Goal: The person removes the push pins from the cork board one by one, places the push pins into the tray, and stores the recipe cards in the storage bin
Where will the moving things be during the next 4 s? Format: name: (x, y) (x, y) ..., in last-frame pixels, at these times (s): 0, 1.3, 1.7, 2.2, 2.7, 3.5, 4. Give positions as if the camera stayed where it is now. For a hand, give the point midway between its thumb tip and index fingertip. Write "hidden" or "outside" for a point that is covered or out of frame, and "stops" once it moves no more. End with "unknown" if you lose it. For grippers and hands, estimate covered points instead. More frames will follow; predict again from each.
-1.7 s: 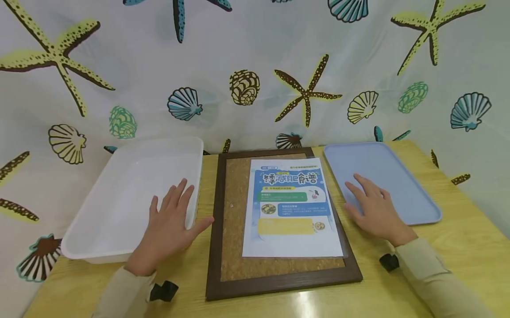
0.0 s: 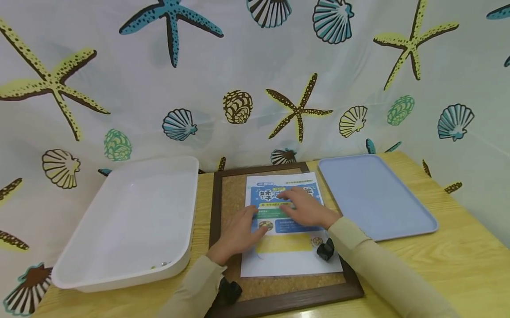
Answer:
right hand: (263, 197) (242, 189) (236, 186) stops

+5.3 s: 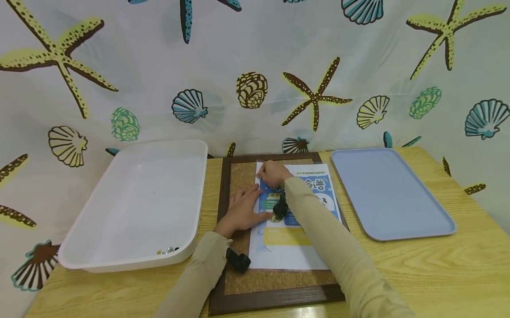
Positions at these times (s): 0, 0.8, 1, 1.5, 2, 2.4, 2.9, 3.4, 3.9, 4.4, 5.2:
small gold push pin: (257, 175) (257, 176) (257, 176) (260, 177) (272, 177) (287, 174) (303, 173) (330, 174) (352, 180) (358, 180) (353, 181)
right hand: (245, 174) (246, 176) (245, 176) (248, 175) (260, 175) (272, 174) (287, 173) (311, 174) (332, 178) (337, 178) (331, 180)

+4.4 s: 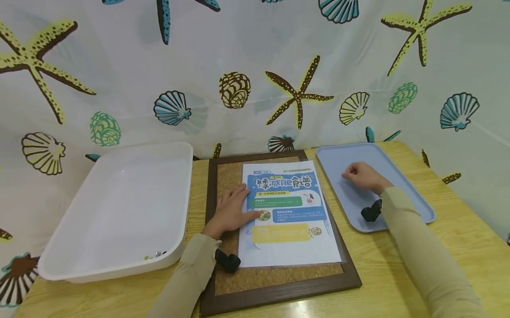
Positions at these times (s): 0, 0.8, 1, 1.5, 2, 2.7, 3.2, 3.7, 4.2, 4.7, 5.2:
colorful printed recipe card: (285, 210) (285, 210) (285, 210) (285, 210) (285, 210) (285, 209) (285, 208) (285, 207) (285, 207) (283, 201) (282, 199)
right hand: (323, 175) (317, 176) (315, 175) (307, 177) (304, 178) (299, 178) (301, 184) (302, 190) (300, 185) (299, 178) (299, 179)

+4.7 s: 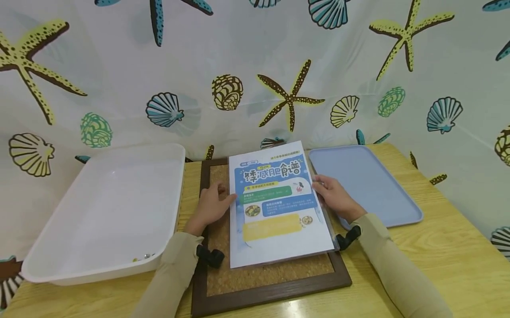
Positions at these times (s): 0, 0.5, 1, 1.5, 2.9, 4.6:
colorful printed recipe card: (275, 202) (274, 201) (270, 197) (261, 193) (171, 199) (123, 206)
left hand: (219, 185) (220, 186) (214, 182) (201, 176) (116, 192) (53, 191)
right hand: (291, 179) (291, 180) (289, 179) (280, 173) (204, 174) (166, 174)

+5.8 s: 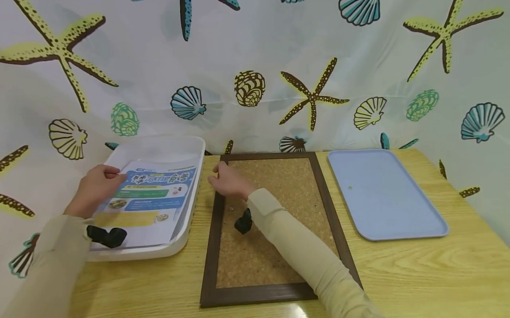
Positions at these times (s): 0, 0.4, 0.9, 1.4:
left hand: (123, 171) (141, 171) (160, 168) (186, 171)
right hand: (204, 171) (211, 170) (219, 170) (240, 171)

